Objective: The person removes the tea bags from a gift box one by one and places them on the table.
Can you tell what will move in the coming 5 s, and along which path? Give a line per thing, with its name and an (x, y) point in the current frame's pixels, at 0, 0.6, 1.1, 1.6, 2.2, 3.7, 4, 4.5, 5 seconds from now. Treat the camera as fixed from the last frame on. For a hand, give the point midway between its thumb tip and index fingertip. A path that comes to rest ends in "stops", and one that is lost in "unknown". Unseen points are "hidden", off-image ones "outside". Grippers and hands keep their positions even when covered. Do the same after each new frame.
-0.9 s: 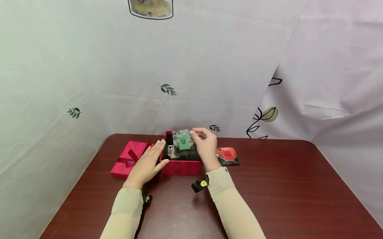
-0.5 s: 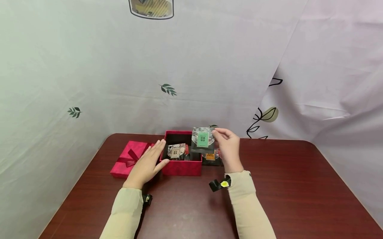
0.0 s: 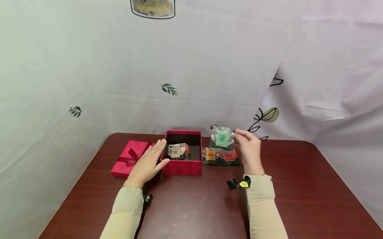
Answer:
green tea bag: (222, 139) (243, 142) (249, 148) (249, 154) stops
right hand: (233, 132) (253, 134) (258, 142) (258, 148) (258, 149) (219, 140) (208, 142) (191, 144) (181, 141)

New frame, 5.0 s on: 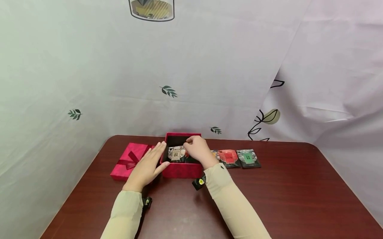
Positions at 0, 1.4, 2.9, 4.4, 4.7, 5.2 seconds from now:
beige tea bag: (177, 155) (175, 153) (175, 148) (213, 153) (218, 154) (219, 164)
right hand: (181, 143) (179, 147) (178, 143) (222, 153) (228, 155) (226, 163)

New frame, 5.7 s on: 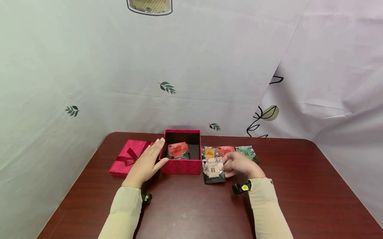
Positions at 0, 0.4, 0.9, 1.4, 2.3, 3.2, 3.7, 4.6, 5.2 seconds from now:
right hand: (221, 169) (219, 173) (217, 177) (217, 166) (203, 149) (183, 137) (179, 140) (178, 145) (179, 147)

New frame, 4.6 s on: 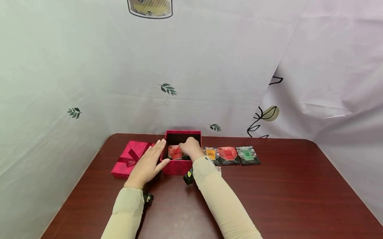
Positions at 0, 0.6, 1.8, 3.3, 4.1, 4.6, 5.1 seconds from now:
red tea bag: (175, 153) (176, 151) (175, 146) (203, 150) (228, 163) (233, 171) (235, 172)
right hand: (179, 146) (180, 148) (176, 142) (212, 149) (234, 160) (237, 168) (240, 171)

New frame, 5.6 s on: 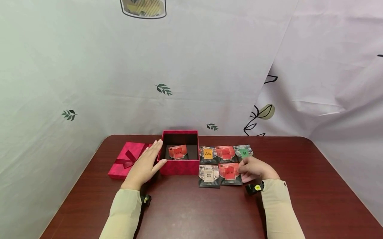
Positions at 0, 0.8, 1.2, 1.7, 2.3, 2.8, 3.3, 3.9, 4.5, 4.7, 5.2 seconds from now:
right hand: (237, 173) (227, 162) (210, 154) (194, 145) (180, 139) (176, 141) (177, 148) (176, 150) (175, 149) (175, 149) (178, 150)

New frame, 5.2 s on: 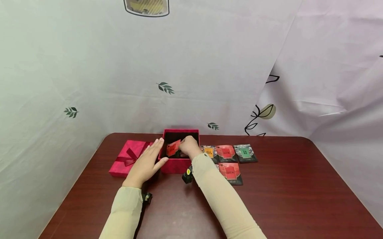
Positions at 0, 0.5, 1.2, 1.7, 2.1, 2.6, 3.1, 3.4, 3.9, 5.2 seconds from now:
red tea bag: (174, 149) (174, 148) (176, 143) (181, 142) (189, 144) (208, 148) (225, 150) (235, 152) (246, 161) (252, 171)
right hand: (178, 148) (177, 148) (178, 140) (186, 140) (196, 142) (216, 148) (235, 151) (245, 153) (253, 160) (259, 170)

